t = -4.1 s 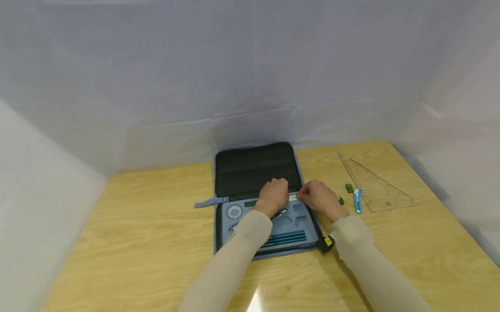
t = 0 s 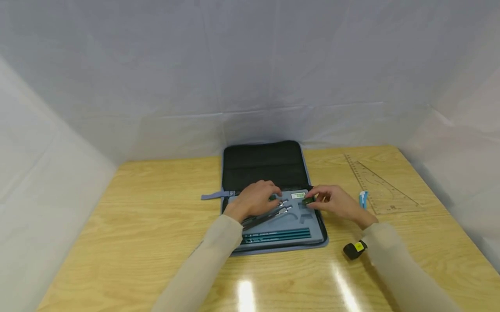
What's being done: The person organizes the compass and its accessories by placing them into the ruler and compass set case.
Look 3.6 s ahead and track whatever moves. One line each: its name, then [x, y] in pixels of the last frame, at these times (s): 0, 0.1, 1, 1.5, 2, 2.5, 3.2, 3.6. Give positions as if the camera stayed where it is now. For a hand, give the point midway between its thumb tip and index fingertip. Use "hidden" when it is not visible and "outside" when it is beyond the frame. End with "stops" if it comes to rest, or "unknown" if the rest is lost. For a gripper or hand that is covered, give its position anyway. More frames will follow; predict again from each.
left hand: [273, 198] [273, 198] [274, 197] [285, 204] [289, 205] [288, 204] stops

